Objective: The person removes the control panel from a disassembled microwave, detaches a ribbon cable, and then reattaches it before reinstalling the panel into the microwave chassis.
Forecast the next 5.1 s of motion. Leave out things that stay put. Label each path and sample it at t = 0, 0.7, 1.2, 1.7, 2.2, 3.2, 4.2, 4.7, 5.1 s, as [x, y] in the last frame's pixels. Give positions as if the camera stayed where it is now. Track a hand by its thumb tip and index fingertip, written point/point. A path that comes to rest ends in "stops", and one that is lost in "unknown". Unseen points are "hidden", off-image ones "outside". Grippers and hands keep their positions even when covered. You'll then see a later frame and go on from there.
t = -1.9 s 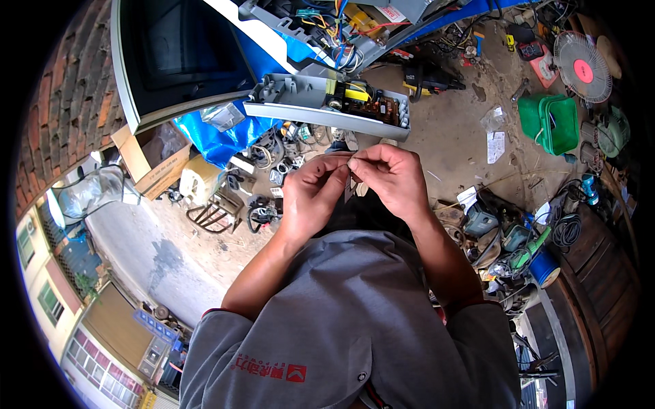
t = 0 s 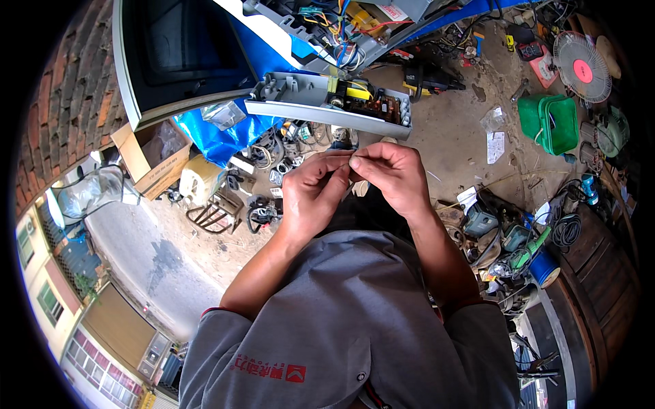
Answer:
left hand: [346, 169]/[353, 161] [346, 169]/[354, 161] [347, 170]/[352, 160] [351, 173]/[356, 161] [349, 165]/[359, 161] [356, 167]/[364, 164] [352, 158]/[356, 162] [355, 161]/[356, 162] [350, 161]/[351, 161]
right hand: [356, 162]/[352, 157] [356, 161]/[354, 157] [355, 164]/[353, 161] [357, 165]/[357, 164] [359, 165]/[359, 162] [363, 167]/[367, 165] [362, 169]/[366, 165] [362, 167]/[365, 164] [379, 166]/[375, 159]

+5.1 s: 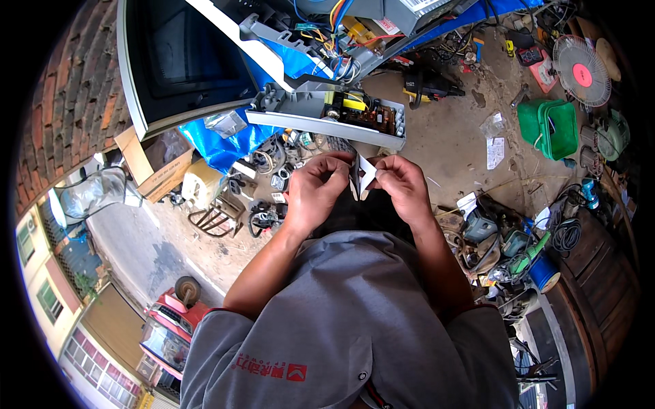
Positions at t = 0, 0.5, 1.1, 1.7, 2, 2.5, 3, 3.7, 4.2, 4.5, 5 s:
black membrane keypad: [354, 179] [347, 183] [343, 177] [340, 175] [343, 174] [345, 178] [333, 173] [332, 168] [335, 172] [345, 164] [348, 168]
white backing paper: [365, 174] [368, 176] [366, 180] [363, 170] [370, 170] [405, 174] [406, 160] [407, 128] hidden hidden hidden
left hand: [346, 169]/[348, 169] [355, 215]/[363, 149] [346, 211]/[351, 145] [340, 207]/[342, 141] [336, 211]/[335, 139] [346, 208]/[351, 140] [348, 215]/[329, 131] [341, 235]/[321, 138] [332, 198]/[322, 143] [333, 193]/[323, 139] [319, 195]/[313, 142]
right hand: [375, 174]/[371, 168] [382, 172]/[375, 171] [385, 173]/[377, 176] [386, 159]/[390, 160] [395, 164]/[400, 164] [415, 183]/[426, 171] [340, 212]/[359, 143] [336, 206]/[334, 143] [333, 212]/[330, 146] [358, 197]/[364, 150] [391, 147]/[383, 125]

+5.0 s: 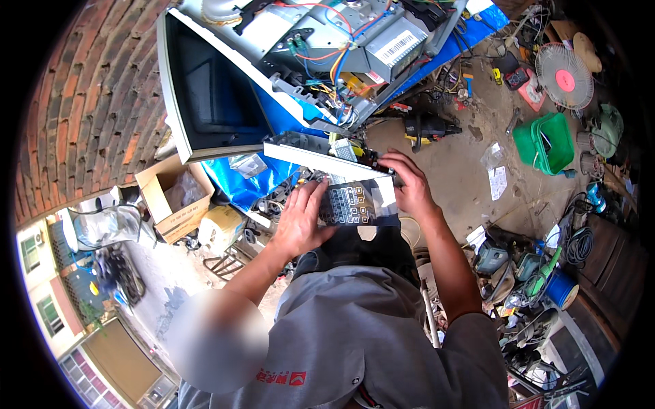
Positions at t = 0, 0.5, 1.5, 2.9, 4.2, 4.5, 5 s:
black membrane keypad: [355, 202] [341, 199] [353, 179] [359, 197] [336, 138] [332, 131] [330, 131]
silver control panel with circuit board: [331, 160] [328, 155] [320, 153] [300, 172] [272, 138] [274, 139] [269, 143]
left hand: [331, 229]/[324, 180] [303, 225]/[304, 170] [332, 195]/[308, 158] [354, 211]/[318, 173] [344, 171]/[305, 131] [344, 163]/[303, 126] [342, 164]/[301, 125]
right hand: [391, 181]/[382, 162] [385, 177]/[386, 167] [395, 178]/[385, 144] [381, 194]/[365, 153] [304, 132]/[294, 104] [306, 133]/[284, 97] [319, 140]/[285, 90]

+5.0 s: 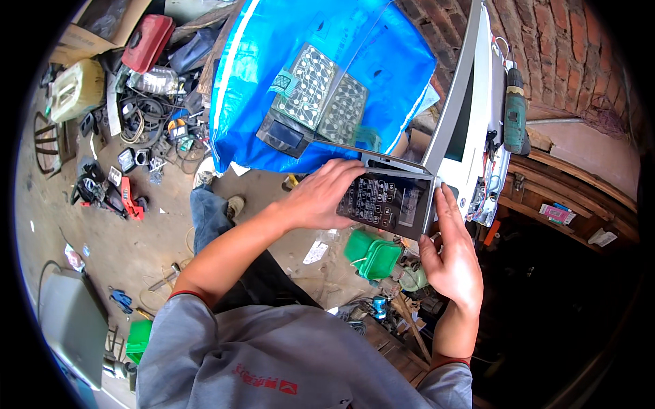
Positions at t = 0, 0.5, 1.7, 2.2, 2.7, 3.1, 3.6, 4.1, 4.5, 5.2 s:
black membrane keypad: [382, 201] [375, 208] [389, 208] [387, 210] [332, 240] [307, 265] [319, 247] [331, 229] [339, 215] [358, 213]
silver control panel with circuit board: [389, 190] [385, 198] [395, 197] [391, 199] [354, 232] [318, 233] [297, 227] [322, 221] [370, 209] [375, 208]
microwave door with dark window: [458, 90] [458, 90] [458, 90] [458, 90] [396, 116] [394, 125] stops
left hand: [349, 218]/[365, 168] [344, 223]/[358, 173] [350, 220]/[365, 169] [349, 223]/[363, 174] [327, 229]/[334, 184] [315, 211]/[317, 183] [290, 198]/[287, 175] [301, 201]/[293, 168] [333, 219]/[340, 173] [335, 220]/[344, 175]
right hand: [428, 241]/[443, 193] [430, 238]/[439, 186] [434, 246]/[438, 190] [431, 258]/[448, 208] [395, 255]/[392, 246] [406, 245]/[403, 233] [412, 209]/[402, 177] [371, 193]/[362, 167] [378, 185]/[371, 175] [383, 185]/[384, 181]

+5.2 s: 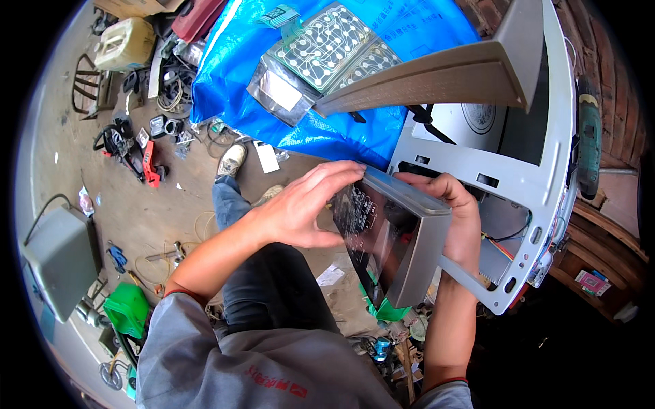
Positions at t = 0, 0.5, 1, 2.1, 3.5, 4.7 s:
black membrane keypad: [372, 233] [396, 241] [401, 237] [395, 236] [391, 231] [388, 230]
silver control panel with circuit board: [396, 230] [408, 227] [414, 221] [408, 224] [403, 220] [401, 217]
left hand: [340, 237]/[361, 173] [349, 244]/[368, 176] [354, 243]/[377, 176] [362, 247]/[370, 198] [355, 252]/[353, 184] [350, 253]/[366, 171]
right hand: [414, 199]/[415, 193] [429, 198]/[433, 199] [433, 197]/[440, 200] [441, 207]/[449, 211] [455, 201]/[459, 202] [441, 203]/[454, 206]

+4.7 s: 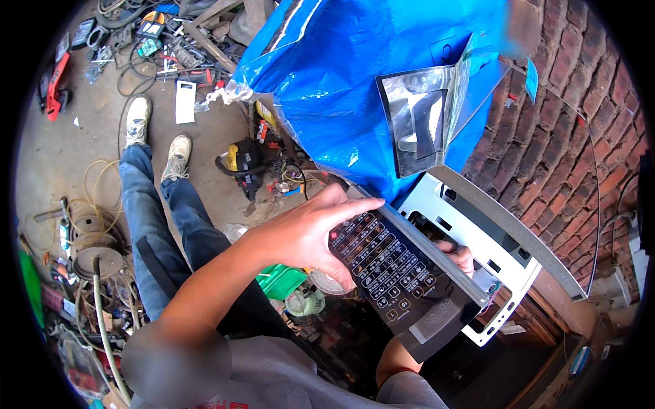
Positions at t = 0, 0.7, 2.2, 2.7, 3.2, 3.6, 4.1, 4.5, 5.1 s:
black membrane keypad: [397, 278] [396, 277] [402, 267] [403, 269] [409, 270] [410, 275] [402, 281] [400, 289] [405, 283]
silver control panel with circuit board: [407, 266] [406, 268] [410, 262] [411, 265] [413, 269] [414, 274] [409, 272] [409, 279] [414, 276]
left hand: [343, 290]/[375, 205] [344, 291]/[371, 205] [351, 277]/[372, 201] [356, 279]/[374, 202] [360, 282]/[378, 204] [360, 286]/[379, 209] [356, 293]/[377, 210] [356, 299]/[377, 218] [364, 298]/[380, 199]
right hand: [447, 264]/[446, 262] [446, 258]/[446, 258] [449, 262]/[448, 249] [450, 271]/[449, 254] [461, 275]/[459, 255] [459, 407]/[453, 384] [418, 367]/[490, 290] [417, 363]/[482, 304] [429, 351]/[477, 311]

